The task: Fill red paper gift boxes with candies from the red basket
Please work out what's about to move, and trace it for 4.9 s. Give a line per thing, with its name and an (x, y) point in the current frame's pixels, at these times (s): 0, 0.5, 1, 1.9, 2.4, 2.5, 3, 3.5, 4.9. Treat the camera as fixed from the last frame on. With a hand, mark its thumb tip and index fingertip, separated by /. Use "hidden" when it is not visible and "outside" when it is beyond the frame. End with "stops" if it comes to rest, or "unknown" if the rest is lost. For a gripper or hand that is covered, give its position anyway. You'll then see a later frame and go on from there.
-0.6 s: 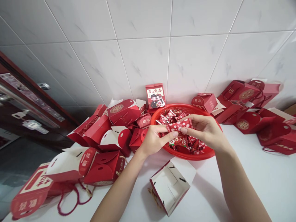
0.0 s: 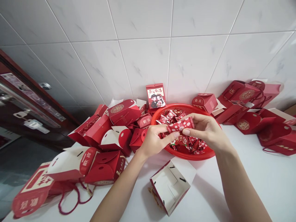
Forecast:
red polka-dot candy packet: (181, 126) (192, 122) (183, 128) (172, 118) (167, 116) (166, 116) (168, 116) (168, 117) (171, 118)
dark red candy packet with gold lettering: (178, 140) (172, 128) (169, 125) (174, 127) (170, 124) (170, 124) (171, 124) (172, 125) (173, 126)
left hand: (179, 133)/(180, 136) (176, 131)/(176, 119) (172, 127)/(173, 117) (172, 124)/(170, 120) (168, 121)/(165, 119) (169, 121)/(166, 119) stops
right hand: (182, 132)/(183, 128) (194, 121)/(194, 121) (183, 129)/(184, 128) (185, 115)/(181, 119) (192, 147)/(182, 140) (192, 148)/(181, 139) (188, 140)/(184, 144) (190, 147)/(181, 143) (188, 129)/(181, 124)

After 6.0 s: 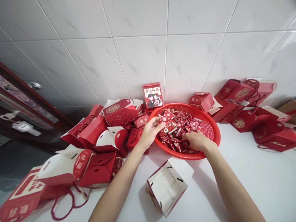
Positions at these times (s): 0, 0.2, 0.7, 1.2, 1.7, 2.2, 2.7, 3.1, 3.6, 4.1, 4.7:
red polka-dot candy packet: (167, 118) (164, 116) (164, 116) (164, 115) (164, 115) (163, 115) (163, 115) (165, 116) (168, 118) (168, 123) (171, 125)
red candy packet with white emblem: hidden hidden hidden (180, 127) (180, 124) (181, 122) (179, 126) (174, 128) (173, 129) (174, 131) (174, 134)
left hand: (167, 123)/(164, 119) (166, 121)/(162, 119) (166, 121)/(162, 119) (165, 120)/(162, 118) (165, 121)/(162, 118) (165, 121)/(161, 118) (163, 120)/(160, 115) (165, 122)/(162, 110) (167, 124)/(169, 117) (172, 132)/(171, 118) (173, 134)/(171, 116)
right hand: (193, 144)/(182, 144) (191, 146)/(184, 147) (185, 145)/(182, 149) (179, 125)/(180, 127) (182, 127)/(178, 122) (180, 129)/(181, 122) (179, 124)/(182, 122) (173, 126)/(179, 125) (173, 127)/(173, 118) (175, 122)/(173, 120) (175, 123)/(174, 123)

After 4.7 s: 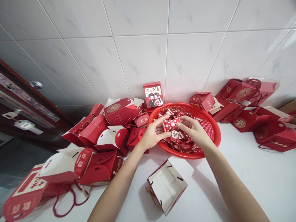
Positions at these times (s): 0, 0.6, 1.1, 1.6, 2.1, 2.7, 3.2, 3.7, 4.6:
red polka-dot candy packet: (172, 125) (171, 124) (191, 118) hidden hidden (189, 127) stops
red candy packet with white emblem: (175, 134) (173, 134) (171, 129) (170, 126) (171, 128) (173, 128) stops
left hand: (173, 134)/(171, 116) (171, 131)/(168, 116) (167, 125)/(163, 114) (166, 123)/(160, 113) (168, 125)/(167, 118) (170, 126)/(170, 125) (170, 126)/(169, 126) (172, 129)/(170, 126) (173, 131)/(172, 130)
right hand: (175, 123)/(175, 122) (175, 123)/(175, 120) (191, 118)/(195, 117) (173, 127)/(179, 129) (173, 127)/(177, 127) (175, 125)/(180, 126) stops

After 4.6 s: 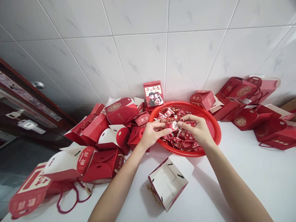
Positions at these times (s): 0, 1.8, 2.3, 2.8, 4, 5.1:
open red gift box with white interior: (168, 183) (173, 177) stops
red polka-dot candy packet: (190, 125) (188, 147) (172, 173) hidden (175, 180) (175, 180)
red candy packet with white emblem: (174, 125) (168, 183) stops
left hand: (173, 130)/(172, 129) (173, 158)/(171, 158) (163, 161)/(162, 162) (162, 160)/(162, 160) (167, 152)/(168, 149) (162, 134)/(168, 138)
right hand: (176, 122)/(181, 124) (179, 138)/(175, 143) (172, 164)/(167, 173) unknown

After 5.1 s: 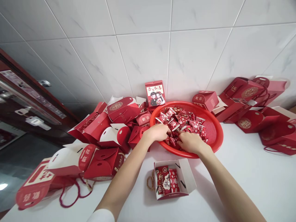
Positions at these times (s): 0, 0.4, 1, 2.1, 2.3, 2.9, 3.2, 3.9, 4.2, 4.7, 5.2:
left hand: (162, 134)/(169, 138) (161, 129)/(174, 126) (167, 133)/(167, 132) (175, 127)/(174, 121) (177, 126)/(176, 120) (179, 125)/(177, 120) (175, 126)/(175, 124) (175, 121)/(174, 117) (174, 119)/(174, 118) (171, 120)/(171, 124) (173, 120)/(173, 124)
right hand: (179, 139)/(178, 140) (178, 140)/(178, 140) (177, 141)/(178, 141) (175, 138)/(176, 139) (172, 130)/(173, 131) (175, 120)/(176, 123) (176, 121)/(177, 120) (177, 127)/(178, 126) (180, 125)/(184, 129) (180, 127)/(184, 128) (180, 128)/(184, 131)

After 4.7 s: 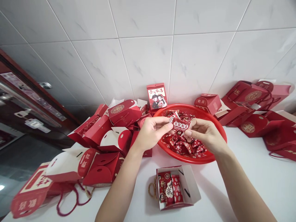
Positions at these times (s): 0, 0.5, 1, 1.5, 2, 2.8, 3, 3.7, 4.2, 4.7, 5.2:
red candy with checkered ends: (181, 125) (181, 126) (184, 127) (182, 124) (182, 127) (182, 127) (181, 125) (184, 131) (182, 142) (186, 143) (187, 144)
left hand: (175, 125)/(175, 129) (177, 125)/(177, 129) (177, 127)/(176, 131) (176, 125)/(176, 128) (176, 127)/(176, 130) (179, 130)/(179, 118) (178, 129)/(177, 113) (178, 130)/(177, 132) (177, 140)/(178, 135) (179, 141)/(179, 134) (180, 142)/(180, 135)
right hand: (184, 133)/(188, 133) (185, 134)/(188, 137) (189, 134)/(190, 137) (187, 130)/(191, 136) (186, 133)/(188, 139) (197, 127)/(193, 125) (193, 127)/(190, 130) (192, 134)/(195, 140) (190, 145)/(194, 153) (196, 155)/(200, 158) (197, 157)/(200, 158)

